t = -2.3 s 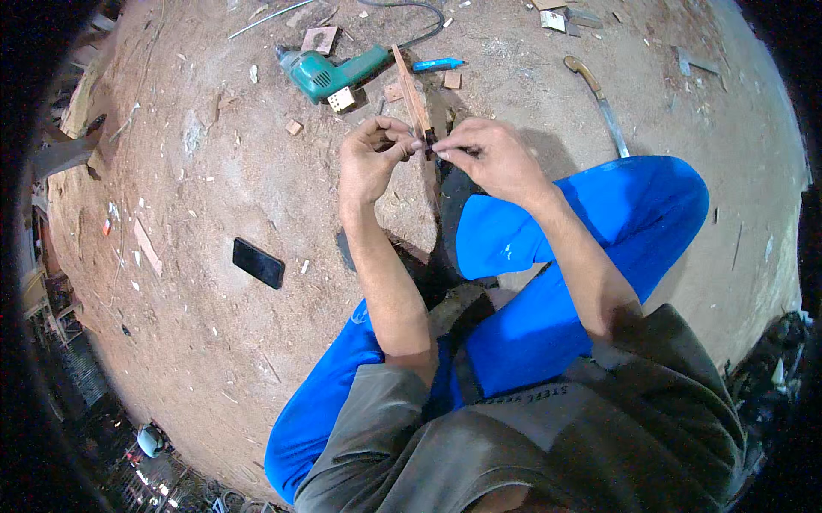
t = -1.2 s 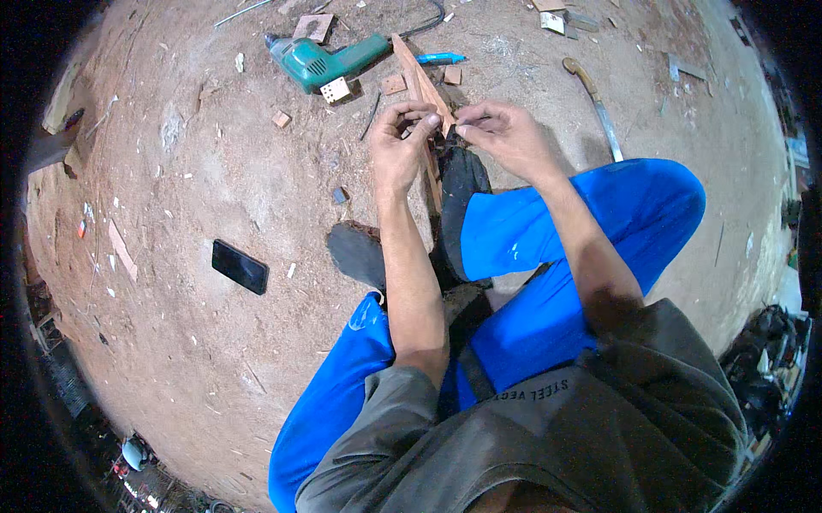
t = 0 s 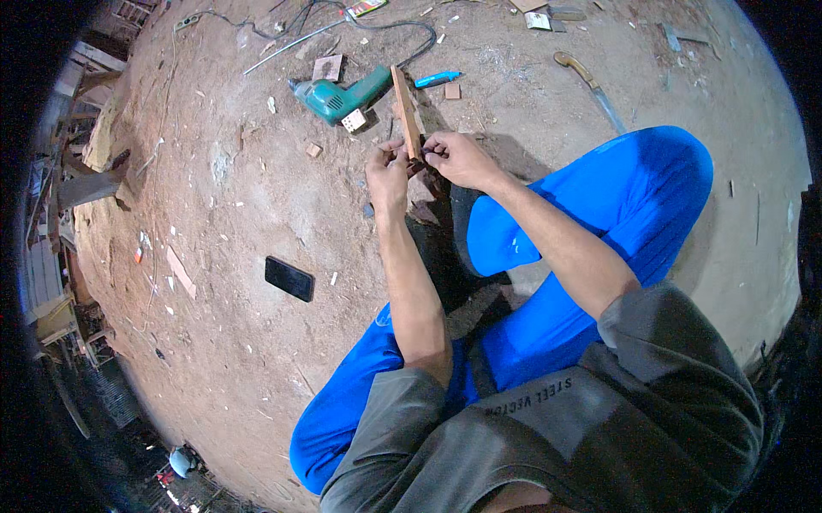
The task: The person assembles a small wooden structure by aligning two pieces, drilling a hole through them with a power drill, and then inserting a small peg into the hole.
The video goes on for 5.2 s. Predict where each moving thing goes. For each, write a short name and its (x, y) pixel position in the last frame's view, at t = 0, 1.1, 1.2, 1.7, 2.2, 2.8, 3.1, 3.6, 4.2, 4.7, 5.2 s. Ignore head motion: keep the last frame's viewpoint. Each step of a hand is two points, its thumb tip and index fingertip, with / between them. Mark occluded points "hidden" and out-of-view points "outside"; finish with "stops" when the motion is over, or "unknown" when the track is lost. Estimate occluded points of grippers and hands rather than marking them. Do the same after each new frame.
jointed wooden slat assembly: (410, 126) (391, 156) (388, 151) (386, 142) (388, 146) (378, 146) (379, 145) (378, 141) (379, 140) (378, 144) (375, 137)
small thin metal pin: hidden hidden hidden (409, 177) (411, 179) (400, 180) (397, 177) (389, 173) (400, 172) (404, 175) hidden
left hand: (404, 148)/(402, 143) (379, 157)/(366, 163) (387, 162)/(374, 170) (401, 176)/(390, 179) (411, 181)/(400, 187) (399, 185)/(388, 194) (396, 184)/(387, 191) (402, 181)/(381, 179) (404, 181)/(399, 174) (402, 181)/(395, 173) (392, 183)/(386, 185)
right hand: (427, 158)/(427, 152) (427, 171)/(417, 165) (427, 177)/(419, 170) (420, 185)/(412, 175) (419, 178)/(407, 169) (404, 175)/(395, 170) (400, 174)/(394, 166) (396, 167)/(390, 159) (399, 168)/(392, 163) (412, 169)/(399, 169) (409, 176)/(399, 169)

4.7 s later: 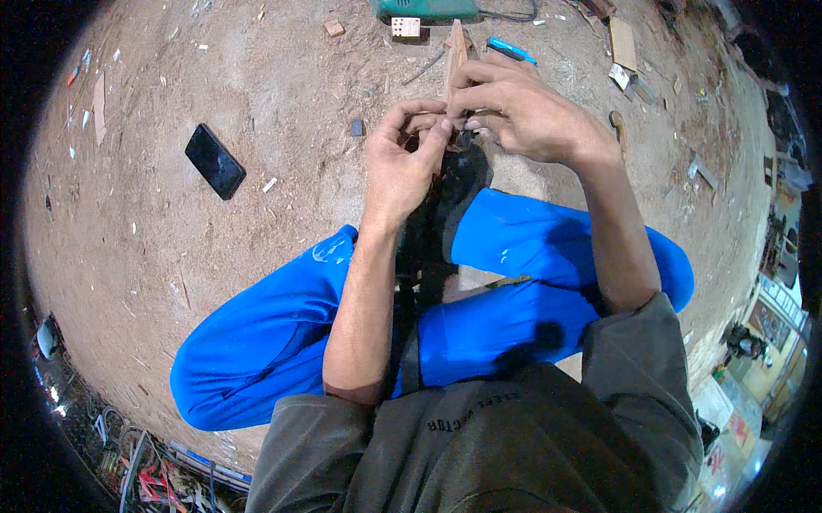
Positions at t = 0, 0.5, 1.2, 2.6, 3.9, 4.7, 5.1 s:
jointed wooden slat assembly: (455, 72) (455, 63) (451, 68) (472, 81) (519, 87) (502, 85) (517, 78)
small thin metal pin: (457, 123) hidden hidden (464, 112) (527, 103) (497, 110) (525, 99)
left hand: (448, 127)/(443, 112) (433, 120)/(420, 117) (432, 119)/(435, 112) (440, 98)/(429, 98) (491, 73)/(497, 76) (477, 66)/(486, 74) (512, 89)/(502, 69)
right hand: (475, 125)/(460, 115) (463, 128)/(458, 114) (453, 127)/(449, 115) (490, 130)/(488, 121) (547, 94)/(545, 89) (524, 123)/(527, 115) (539, 111)/(545, 103)

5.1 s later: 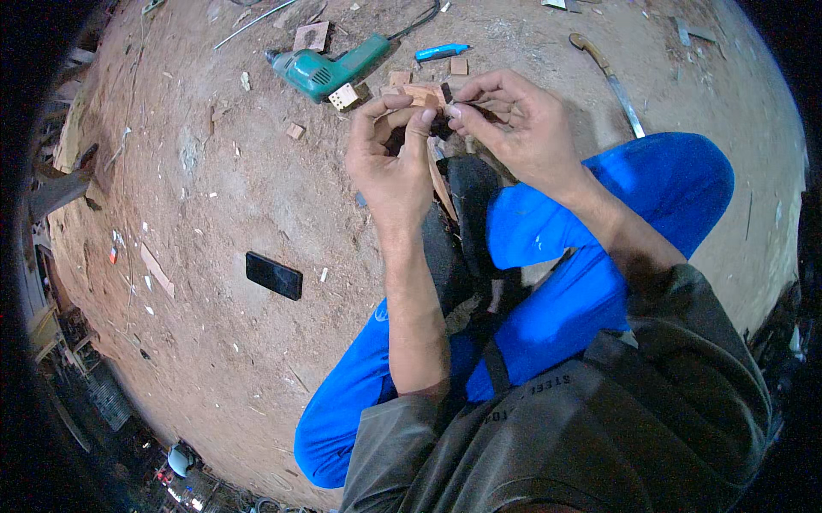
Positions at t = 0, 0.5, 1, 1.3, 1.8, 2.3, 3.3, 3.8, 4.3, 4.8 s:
jointed wooden slat assembly: (424, 99) (441, 87) (436, 78) (437, 78) (430, 80) (427, 92) (429, 96) (430, 96) (430, 96) (424, 90)
left hand: (428, 110)/(408, 99) (430, 109)/(410, 84) (446, 101)/(424, 88) (443, 101)/(415, 82) (442, 105)/(413, 86) (447, 115)/(406, 83) (453, 114)/(422, 89) (440, 116)/(410, 96) (446, 121)/(416, 98) (451, 122)/(424, 98)
right hand: (460, 113)/(462, 100) (464, 102)/(461, 79) (470, 97)/(461, 79) (472, 90)/(467, 78) (462, 94)/(454, 81) (463, 113)/(452, 83) (478, 119)/(460, 115) (463, 121)/(457, 112) (468, 118)/(467, 101) (466, 114)/(458, 101)

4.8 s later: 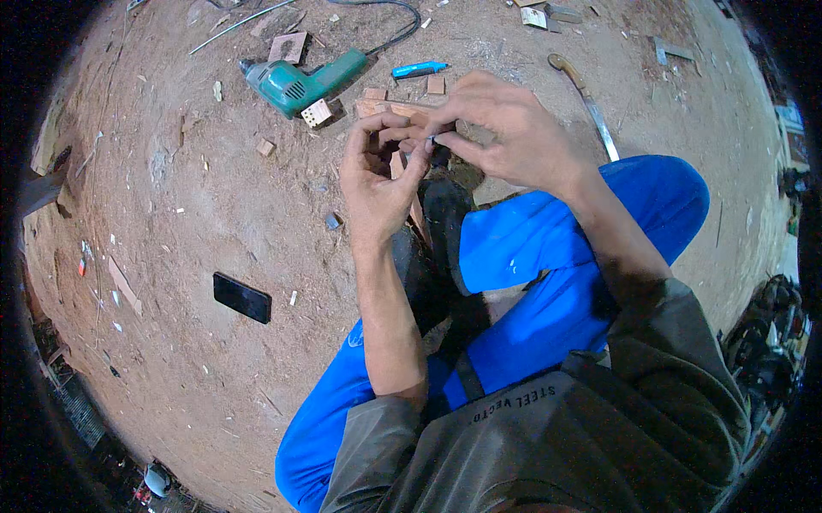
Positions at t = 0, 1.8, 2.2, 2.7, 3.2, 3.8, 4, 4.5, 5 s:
small thin metal pin: (432, 140) (436, 132) (433, 132) (432, 132) (451, 132) (473, 131) (467, 136) (464, 138) (464, 144)
left hand: (429, 146)/(403, 120) (428, 136)/(427, 121) (426, 137)/(423, 132) (421, 133)/(422, 135) (394, 134)/(400, 136) (467, 146)/(462, 131) (457, 144)/(455, 133) (448, 143)/(447, 138) (448, 141)/(445, 137)
right hand: (447, 140)/(440, 126) (452, 125)/(455, 110) (455, 127)/(447, 106) (466, 135)/(452, 126) (477, 151)/(441, 126) (496, 131)/(497, 120) (491, 135)/(497, 128) (484, 145)/(495, 137) (489, 147)/(484, 133)

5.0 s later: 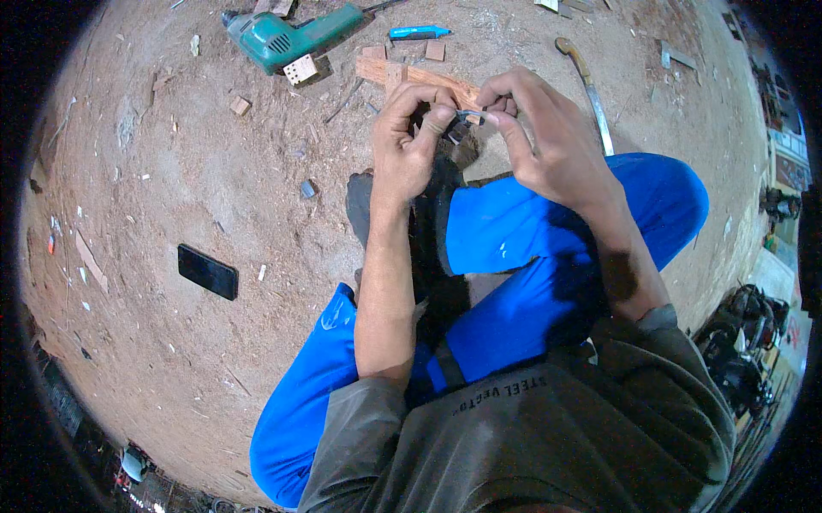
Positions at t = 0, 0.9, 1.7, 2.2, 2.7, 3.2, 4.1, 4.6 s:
jointed wooden slat assembly: (411, 77) (415, 82) (363, 122) (390, 53) outside outside outside outside
left hand: (450, 109)/(447, 105) (423, 101)/(429, 107) (330, 112)/(341, 105) (247, 140)/(290, 106) (306, 124)/(321, 114) (308, 127)/(319, 118) (322, 124)/(333, 118) (317, 124)/(330, 115)
right hand: (500, 121)/(498, 105) (493, 130)/(498, 124) (398, 182)/(396, 144) (379, 127)/(381, 107) (494, 16)/(491, 21) (497, 16)/(492, 23) (547, 12)/(527, 15) (564, 14)/(550, 35)

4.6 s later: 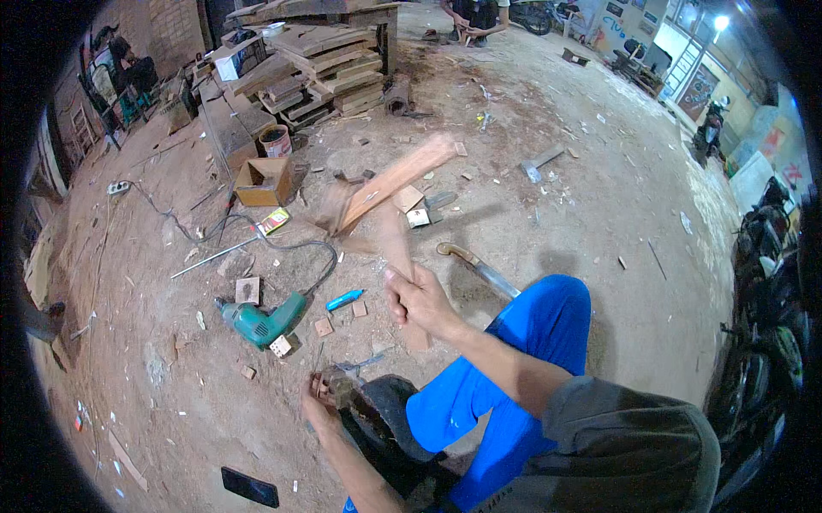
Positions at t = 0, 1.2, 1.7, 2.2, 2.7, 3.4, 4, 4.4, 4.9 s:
jointed wooden slat assembly: (389, 205) (382, 246) (404, 210) (382, 220) (385, 190) (376, 217) (385, 206) (400, 178) (385, 210)
left hand: (304, 380)/(311, 371) (305, 381)/(312, 374) (313, 375)/(317, 371) (318, 369)/(326, 368) (318, 367)/(325, 365) stops
right hand: (392, 265)/(392, 284) (379, 277)/(374, 285) (398, 254)/(397, 263) (409, 257)/(401, 256) (415, 235)/(401, 233) (414, 241)/(397, 243) (414, 234)/(401, 235) (420, 232)/(413, 240) (421, 232)/(418, 240)

